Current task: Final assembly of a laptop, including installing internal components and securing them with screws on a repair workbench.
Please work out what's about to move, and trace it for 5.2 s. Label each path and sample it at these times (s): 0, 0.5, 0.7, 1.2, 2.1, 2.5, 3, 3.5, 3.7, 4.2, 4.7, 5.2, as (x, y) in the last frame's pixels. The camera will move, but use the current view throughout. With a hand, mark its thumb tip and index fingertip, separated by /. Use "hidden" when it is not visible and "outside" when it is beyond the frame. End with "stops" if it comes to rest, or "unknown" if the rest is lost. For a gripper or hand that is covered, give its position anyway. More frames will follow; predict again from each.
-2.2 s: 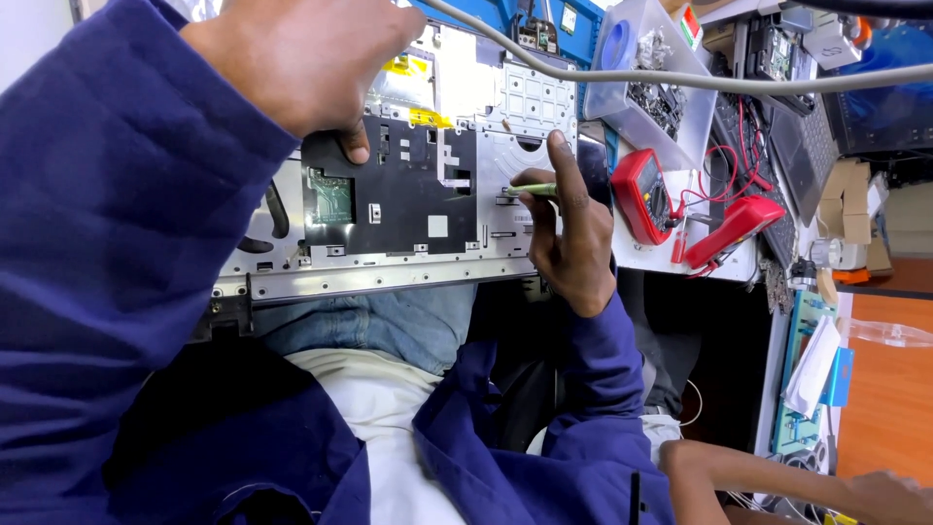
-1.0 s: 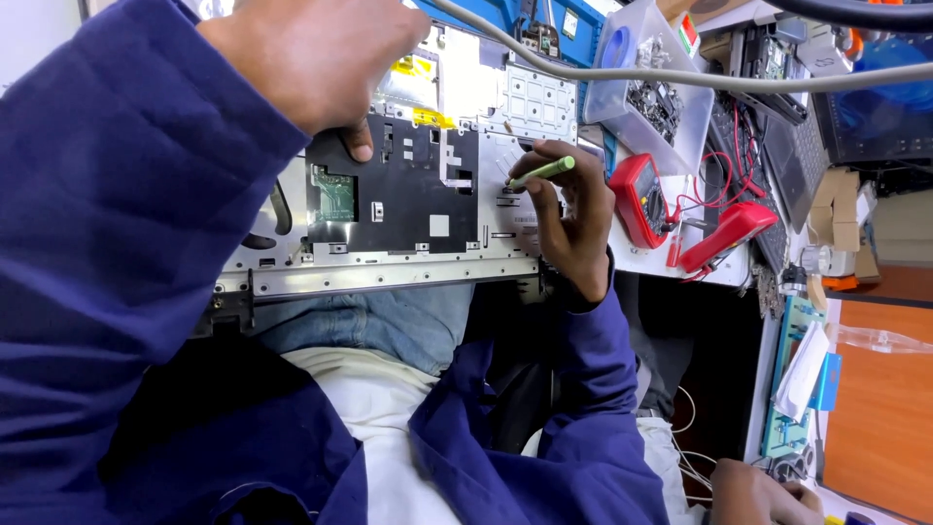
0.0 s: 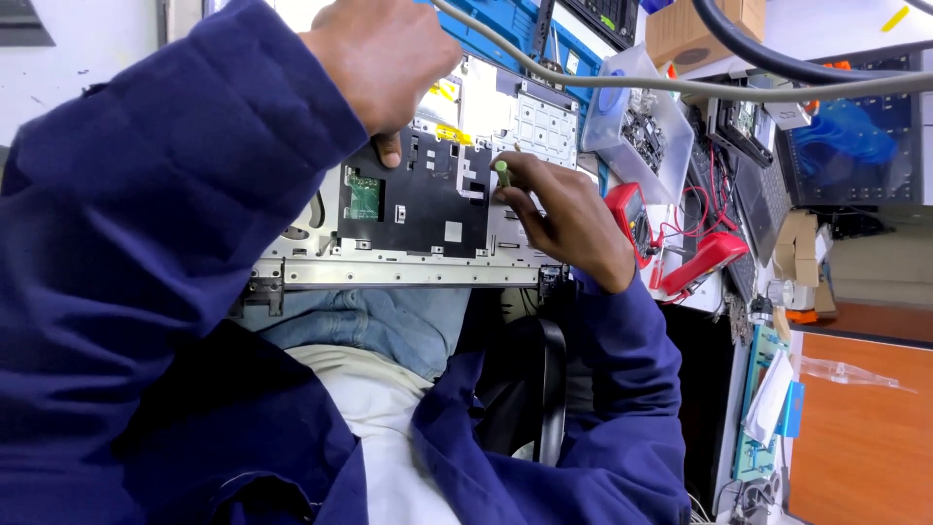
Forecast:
green precision screwdriver: (503, 175) (479, 164) (537, 149) (533, 178) (514, 161) (536, 149) (547, 166) (539, 163) (527, 153) (512, 151) (543, 163) (538, 152)
left hand: (390, 164)/(392, 86) (395, 158)/(400, 85) (397, 139)/(395, 91) (387, 163)/(385, 87) (389, 138)/(386, 88) (389, 129)/(388, 92) (396, 93)/(388, 71) unknown
right hand: (501, 192)/(500, 168) (508, 186)/(478, 160) (529, 173)/(532, 146) (523, 187)/(525, 172) (509, 171)/(501, 144) (524, 148)/(536, 118) (537, 168)/(575, 138) (528, 165)/(555, 125) (515, 156)/(532, 120) (504, 150)/(503, 114) (538, 158)/(566, 130) (533, 145)/(550, 112)

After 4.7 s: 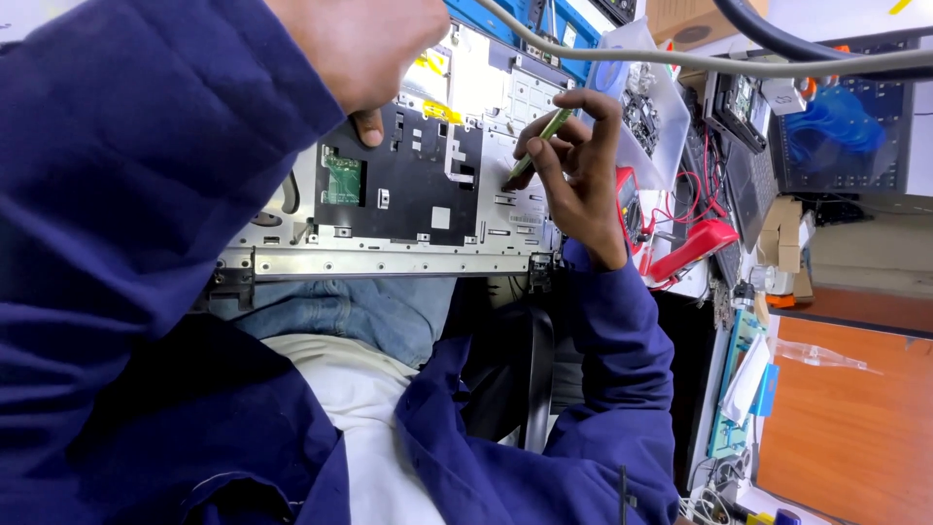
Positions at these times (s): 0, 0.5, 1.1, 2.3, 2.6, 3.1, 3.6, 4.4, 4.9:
green precision screwdriver: (536, 147) (531, 135) (522, 130) (662, 199) (662, 225) (553, 312) (397, 359) (359, 356) (379, 362)
left hand: (272, 155)/(276, 120) (263, 143)/(270, 101) (267, 153)/(277, 103) unknown
right hand: (531, 141)/(562, 111) (526, 126)/(545, 90) (512, 118)/(521, 87) (659, 188)/(699, 177) (648, 215)/(685, 210) (546, 301)/(551, 291) (408, 370)/(406, 352) (390, 350)/(372, 341) (411, 358)/(389, 344)

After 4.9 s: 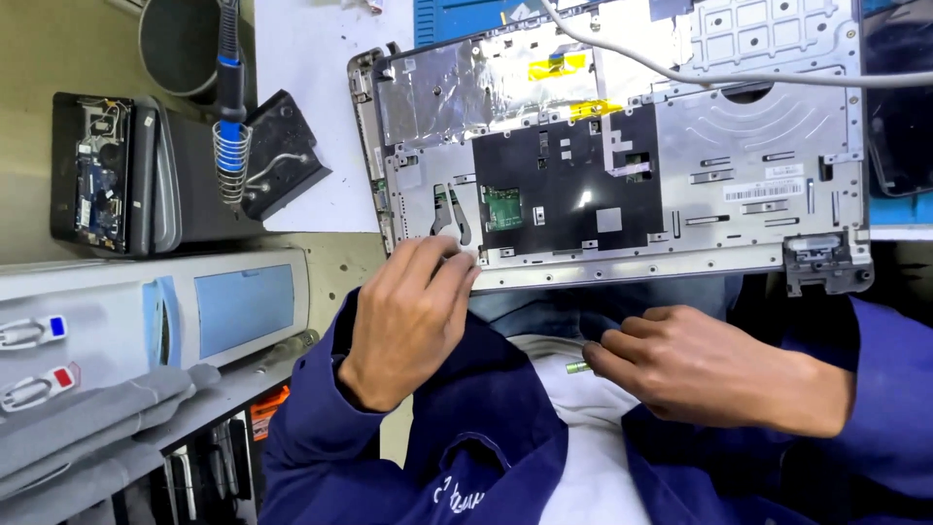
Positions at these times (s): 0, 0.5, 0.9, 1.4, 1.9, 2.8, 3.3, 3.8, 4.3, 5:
left hand: (471, 267)/(467, 261) (470, 260)/(466, 258) (467, 252)/(467, 258) (465, 261)/(470, 250) (461, 245)/(471, 249) (458, 255)/(472, 250) (467, 251)/(473, 250) (467, 250)/(475, 248) (475, 252)/(476, 248) (476, 265)/(475, 263)
right hand: (622, 367)/(594, 350) (633, 365)/(592, 342) (640, 367)/(593, 340) stops

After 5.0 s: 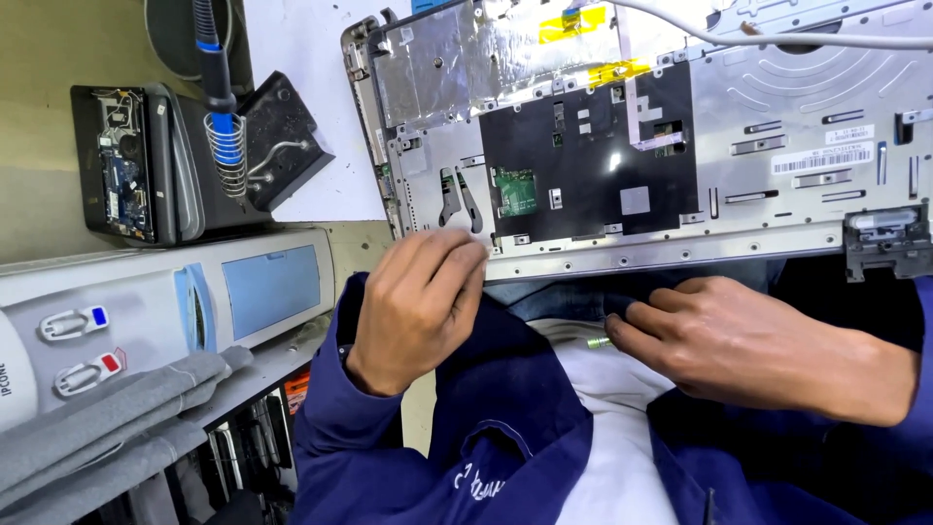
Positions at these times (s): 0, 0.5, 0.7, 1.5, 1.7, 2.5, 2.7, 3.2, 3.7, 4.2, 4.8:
green precision screwdriver: (602, 343) (600, 346) (600, 347) (600, 346) (601, 344) (515, 307) (539, 308) (713, 311) (656, 182) (659, 203) (699, 179)
left hand: (482, 255)/(480, 253) (505, 288)/(487, 248) (504, 285)/(487, 247) (507, 283)/(483, 245) (500, 275)/(478, 244) (459, 261)/(457, 251) (444, 267)/(454, 256) (503, 318)/(464, 266) (584, 307)/(617, 271) (568, 251)/(607, 203) (568, 233)/(617, 183)
right hand: (667, 347)/(616, 320) (653, 344)/(613, 323) (655, 345)/(613, 324) (652, 347)/(614, 323) (653, 340)/(610, 320) (522, 335)/(534, 328) (547, 335)/(562, 332) (726, 343)/(752, 341) (699, 199)/(657, 170) (685, 206)/(660, 177) (686, 197)/(674, 170)

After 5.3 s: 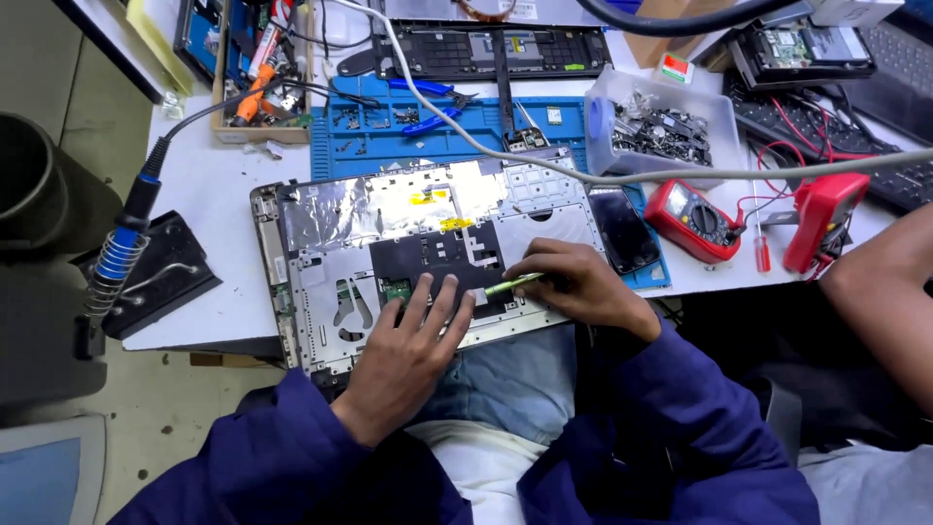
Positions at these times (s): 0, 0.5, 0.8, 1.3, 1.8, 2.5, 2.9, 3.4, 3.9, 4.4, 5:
left hand: (445, 334)/(471, 294) (451, 351)/(470, 300) (449, 350)/(471, 300) (447, 350)/(471, 298) (446, 347)/(469, 298) (437, 336)/(471, 296) (439, 341)/(469, 296) (444, 354)/(470, 298) stops

